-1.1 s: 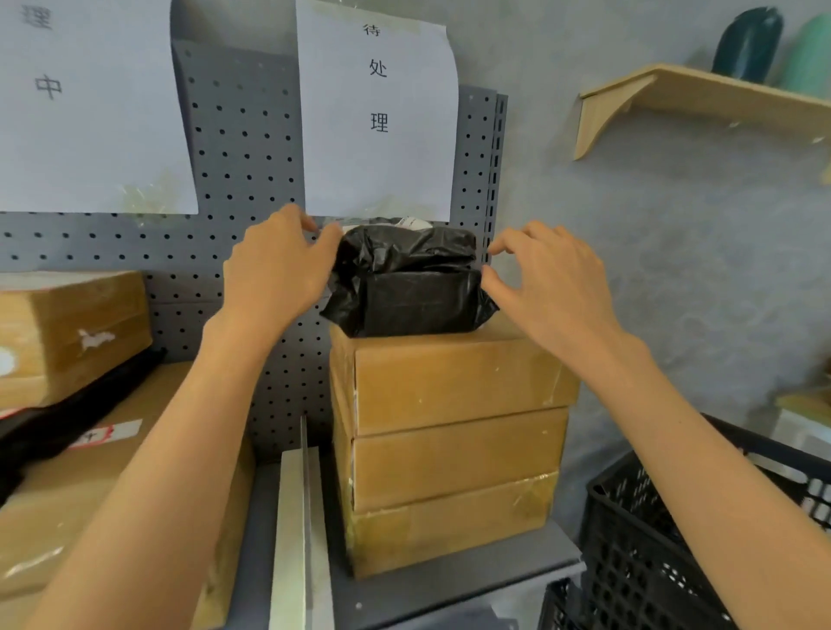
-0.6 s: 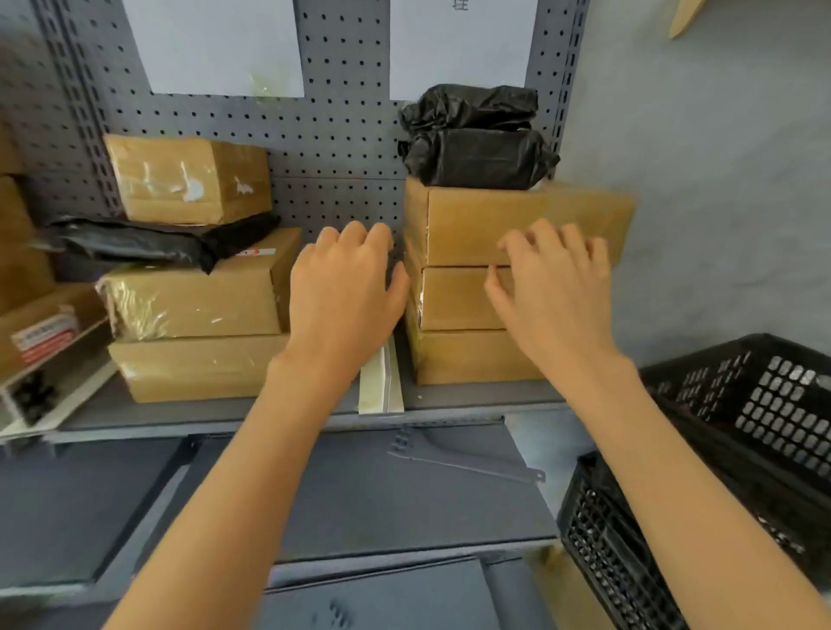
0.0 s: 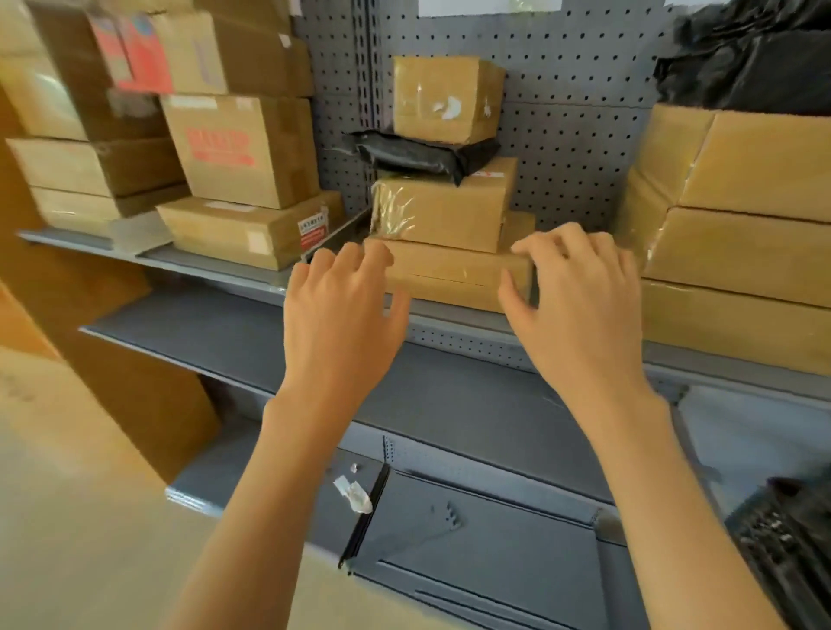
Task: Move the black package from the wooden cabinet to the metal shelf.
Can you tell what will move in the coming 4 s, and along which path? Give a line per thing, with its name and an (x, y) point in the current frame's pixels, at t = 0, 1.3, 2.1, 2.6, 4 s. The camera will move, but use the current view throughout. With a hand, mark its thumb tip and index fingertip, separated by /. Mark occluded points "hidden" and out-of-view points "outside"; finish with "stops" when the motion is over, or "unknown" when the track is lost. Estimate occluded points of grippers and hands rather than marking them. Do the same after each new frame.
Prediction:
left hand: (393, 283)/(378, 271) outside outside outside outside
right hand: (509, 269)/(526, 260) outside outside outside outside

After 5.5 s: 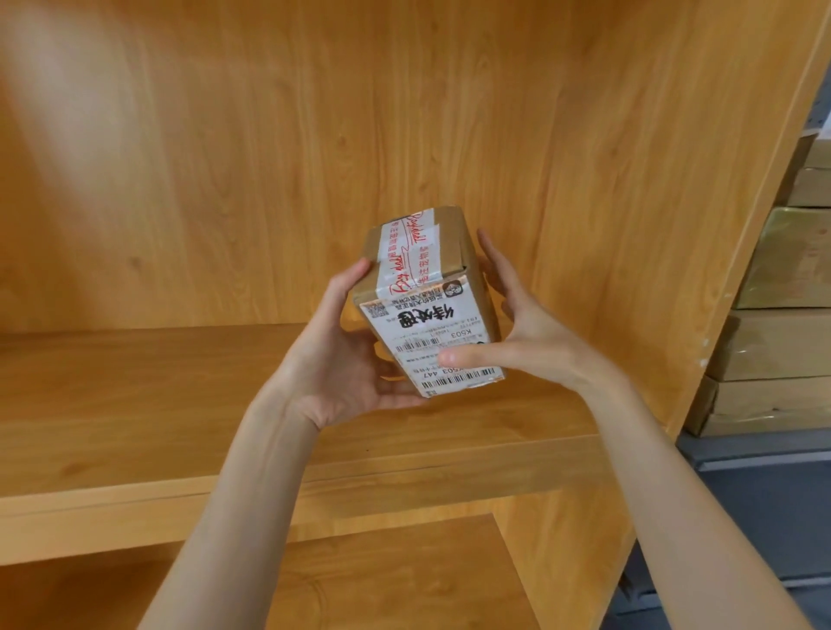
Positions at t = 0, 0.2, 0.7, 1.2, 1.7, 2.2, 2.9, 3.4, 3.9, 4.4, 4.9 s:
small cardboard box with white label: (428, 301) (430, 305) (441, 338) (390, 274) (561, 346) outside outside outside outside outside outside
left hand: (372, 265)/(441, 319) (369, 263)/(437, 315) (397, 364)/(424, 268) (396, 354)/(323, 261) (581, 438)/(489, 334) outside outside outside outside outside outside
right hand: (437, 364)/(471, 229) (437, 361)/(463, 236) (438, 359)/(413, 253) (506, 246)/(511, 227) (682, 401)/(704, 367) outside unknown

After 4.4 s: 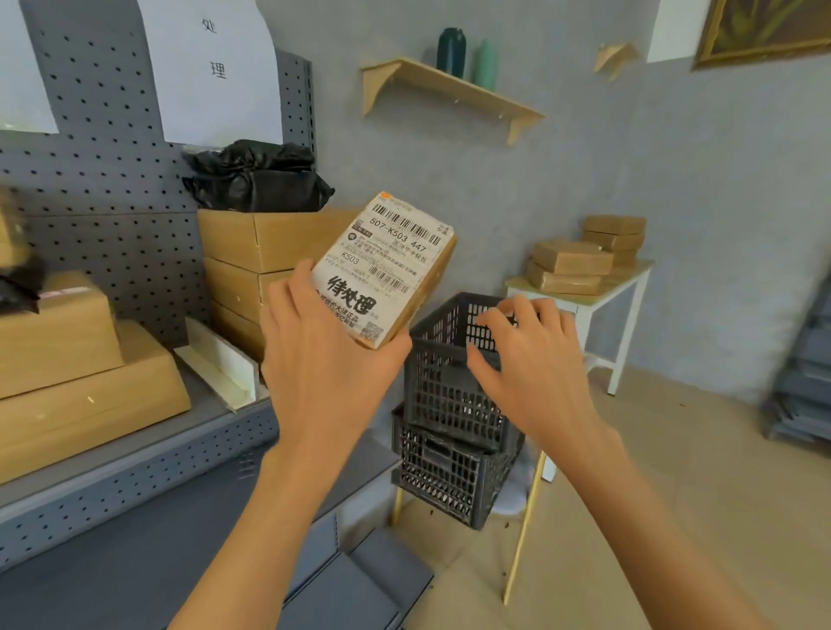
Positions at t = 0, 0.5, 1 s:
small cardboard box with white label: (383, 269) (398, 172) (374, 153)
left hand: (412, 328)/(314, 252) (417, 205)/(355, 163) (391, 171)/(342, 139)
right hand: (479, 345)/(494, 328) (451, 232)/(458, 218) (404, 192)/(405, 185)

